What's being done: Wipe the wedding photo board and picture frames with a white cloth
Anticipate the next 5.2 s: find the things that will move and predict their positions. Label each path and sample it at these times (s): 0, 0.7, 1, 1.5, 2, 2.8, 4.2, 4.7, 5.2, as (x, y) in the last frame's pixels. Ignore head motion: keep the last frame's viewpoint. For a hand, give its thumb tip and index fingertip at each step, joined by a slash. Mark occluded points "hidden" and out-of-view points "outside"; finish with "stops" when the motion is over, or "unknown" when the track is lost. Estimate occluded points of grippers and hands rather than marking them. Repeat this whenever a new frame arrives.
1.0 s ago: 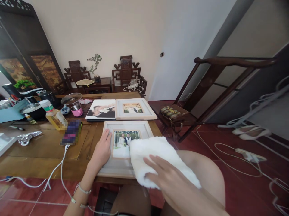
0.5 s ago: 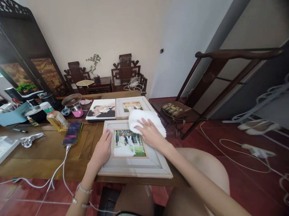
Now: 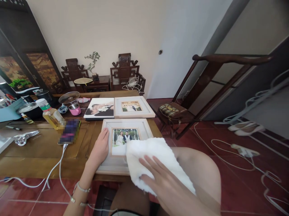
white cloth: (154, 163) (146, 135) (154, 168) (142, 121) (148, 167) (145, 148) (140, 138) (132, 144) (132, 138)
right hand: (159, 185)/(140, 177) (148, 149)/(134, 142) (154, 190)/(136, 180) (142, 133)/(130, 126) (158, 190)/(134, 187) (151, 166)/(131, 162) (143, 154)/(126, 148) (135, 162)/(119, 159) (132, 156)/(118, 150)

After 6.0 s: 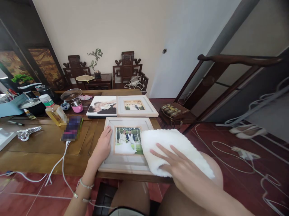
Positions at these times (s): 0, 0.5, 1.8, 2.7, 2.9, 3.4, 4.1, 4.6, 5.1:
white cloth: (171, 152) (117, 119) (160, 112) (155, 130) (151, 117) (172, 166) (150, 122) (162, 166) (145, 123)
right hand: (177, 173)/(157, 170) (123, 125)/(113, 125) (161, 126)/(147, 124) (160, 144)/(145, 137) (154, 129)/(142, 123) (176, 188)/(153, 183) (150, 133)/(138, 128) (163, 190)/(142, 180) (147, 135)/(133, 131)

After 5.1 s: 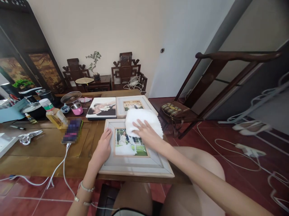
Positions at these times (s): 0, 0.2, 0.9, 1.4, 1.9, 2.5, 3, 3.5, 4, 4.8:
white cloth: (144, 123) (149, 144) (139, 122) (144, 158) (134, 128) (134, 141) (131, 136) (134, 134) (125, 136) (170, 157)
left hand: (107, 142)/(113, 131) (107, 142)/(113, 131) (107, 142)/(113, 131) (107, 142)/(113, 132) (107, 142)/(113, 132) (107, 143)/(113, 132) (107, 142)/(114, 131) (113, 139)/(113, 129) (111, 136)/(111, 126) (113, 140)/(115, 132)
right hand: (146, 135)/(133, 132) (152, 163)/(136, 156) (142, 135)/(128, 130) (154, 178)/(130, 174) (136, 143)/(122, 139) (138, 156)/(122, 153) (133, 150)/(119, 149) (136, 148)/(120, 143) (122, 152)/(113, 149) (169, 181)/(150, 177)

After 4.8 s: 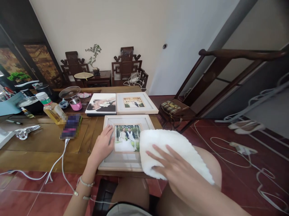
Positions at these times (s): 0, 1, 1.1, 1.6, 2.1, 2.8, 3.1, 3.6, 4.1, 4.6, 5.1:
white cloth: (171, 154) (168, 149) (163, 138) (167, 148) (153, 155) (163, 138) (122, 105) (135, 117) (159, 109) (161, 150) (151, 122)
left hand: (113, 136)/(115, 128) (106, 140)/(115, 129) stops
right hand: (169, 178)/(150, 173) (180, 168)/(160, 168) (175, 156)/(156, 155) (177, 167)/(158, 166) (151, 178)/(134, 172) (171, 144)/(159, 140) (129, 119)/(115, 113) (143, 126)/(129, 122) (162, 120)/(147, 114) (170, 167)/(147, 158) (151, 135)/(138, 126)

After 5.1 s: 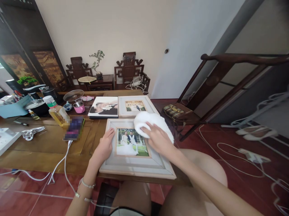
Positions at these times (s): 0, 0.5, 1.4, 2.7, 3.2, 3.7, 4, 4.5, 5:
white cloth: (153, 126) (162, 161) (148, 140) (138, 163) (131, 124) (137, 161) (132, 126) (127, 145) (151, 150)
left hand: (109, 142)/(116, 132) (109, 141)/(116, 131) (109, 140)/(116, 131) (109, 141)/(116, 131) (109, 141)/(116, 131) (111, 140)/(116, 130) (115, 137)/(114, 126) (109, 135)/(111, 125) (112, 139)/(115, 129)
right hand: (152, 139)/(140, 129) (164, 184)/(143, 174) (149, 157)/(133, 150) (145, 184)/(124, 178) (135, 136)/(121, 135) (152, 181)/(126, 178) (134, 140)/(119, 133) (127, 167)/(112, 160) (157, 169)/(138, 168)

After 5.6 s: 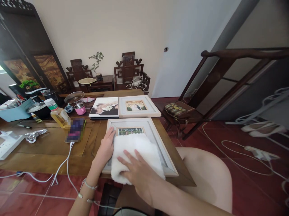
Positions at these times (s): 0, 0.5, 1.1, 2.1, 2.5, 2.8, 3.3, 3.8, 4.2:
white cloth: (136, 158) (176, 152) (119, 121) (171, 163) (151, 122) (161, 138) (162, 140) (160, 138) (167, 156)
right hand: (136, 185)/(121, 175) (189, 173)/(166, 169) (124, 129)/(113, 128) (178, 179)/(155, 172) (155, 134)/(140, 128) (165, 155)/(147, 146) (173, 156)/(151, 146) (167, 153)/(148, 146) (178, 175)/(152, 164)

